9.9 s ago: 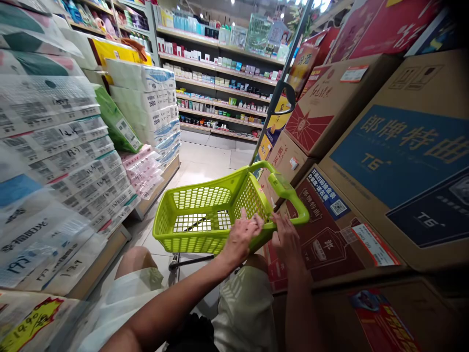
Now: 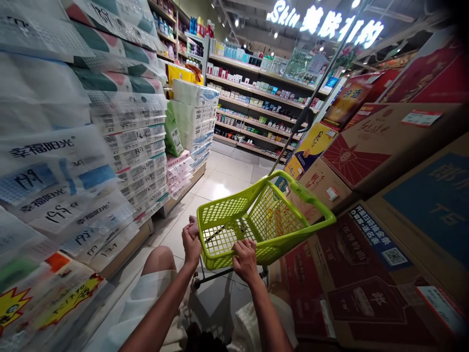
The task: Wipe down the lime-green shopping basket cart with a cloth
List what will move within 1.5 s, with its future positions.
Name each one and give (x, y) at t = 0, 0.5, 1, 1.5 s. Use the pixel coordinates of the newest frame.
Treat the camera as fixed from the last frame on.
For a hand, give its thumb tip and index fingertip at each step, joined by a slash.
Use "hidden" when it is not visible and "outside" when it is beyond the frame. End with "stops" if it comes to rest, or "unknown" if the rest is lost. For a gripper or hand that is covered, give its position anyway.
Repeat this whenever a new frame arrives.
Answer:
pale pink cloth: (193, 223) (200, 245) (197, 231) (209, 235)
left hand: (199, 236)/(193, 231) (198, 255)/(201, 247) (200, 239)/(194, 232) (210, 236)/(207, 230)
right hand: (238, 258)/(234, 255) (239, 259)/(235, 256) (255, 261)/(247, 262) (231, 264)/(233, 267)

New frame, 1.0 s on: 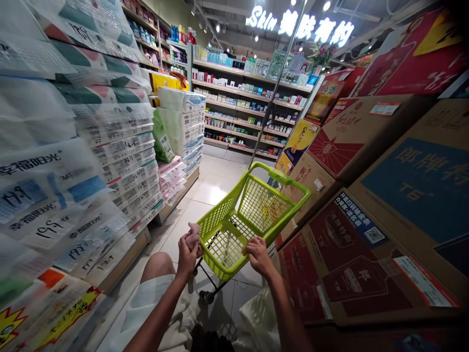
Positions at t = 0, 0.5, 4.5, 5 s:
pale pink cloth: (193, 235) (205, 237) hidden hidden
left hand: (197, 241)/(190, 236) (206, 238)/(203, 233) unknown
right hand: (251, 258)/(244, 259) (228, 263)/(230, 265) unknown

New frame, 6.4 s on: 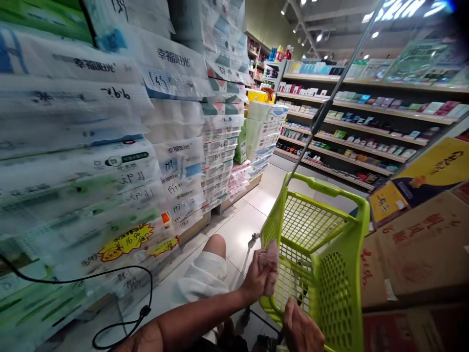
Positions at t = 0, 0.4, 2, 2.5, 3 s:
lime-green shopping basket cart: (311, 259) (309, 259) (311, 243) (310, 243) (299, 246)
pale pink cloth: (270, 264) hidden (293, 256) (294, 240) (283, 232)
right hand: (289, 303)/(284, 307) (290, 305)/(285, 307) (306, 294)/(301, 305) (329, 304)/(324, 315) (291, 284)/(286, 281)

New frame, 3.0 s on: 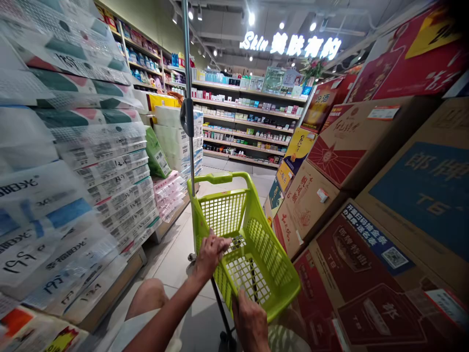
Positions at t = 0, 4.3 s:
lime-green shopping basket cart: (238, 249) (225, 232)
pale pink cloth: (221, 243) (218, 269)
left hand: (220, 246)/(223, 240) (220, 267)/(215, 261)
right hand: (238, 297)/(236, 295) (255, 290)/(251, 287)

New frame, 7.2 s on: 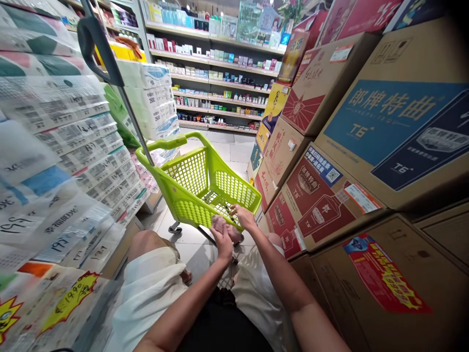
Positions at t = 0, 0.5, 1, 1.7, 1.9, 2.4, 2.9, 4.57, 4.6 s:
lime-green shopping basket cart: (205, 188) (204, 189) (209, 192) (215, 190) (217, 191) (221, 189) (227, 187) (230, 190) (229, 190)
pale pink cloth: (226, 230) (226, 222) (200, 204) (167, 200) (157, 182) (168, 173) (187, 178) (240, 196) (241, 196)
left hand: (218, 219)/(213, 217) (224, 226)/(223, 222) (194, 205)/(190, 202) (165, 197)/(163, 198) (157, 185)/(153, 185) (164, 171)/(167, 170) (184, 174)/(185, 173) (201, 177)/(193, 187) (201, 177)/(193, 187)
right hand: (237, 207)/(229, 211) (241, 206)/(232, 208) (239, 210)/(237, 215) (233, 209)/(238, 212) (237, 208)/(242, 211) (243, 201)/(245, 204) (219, 198)/(221, 191) (240, 196)/(237, 192) (243, 196)/(240, 192)

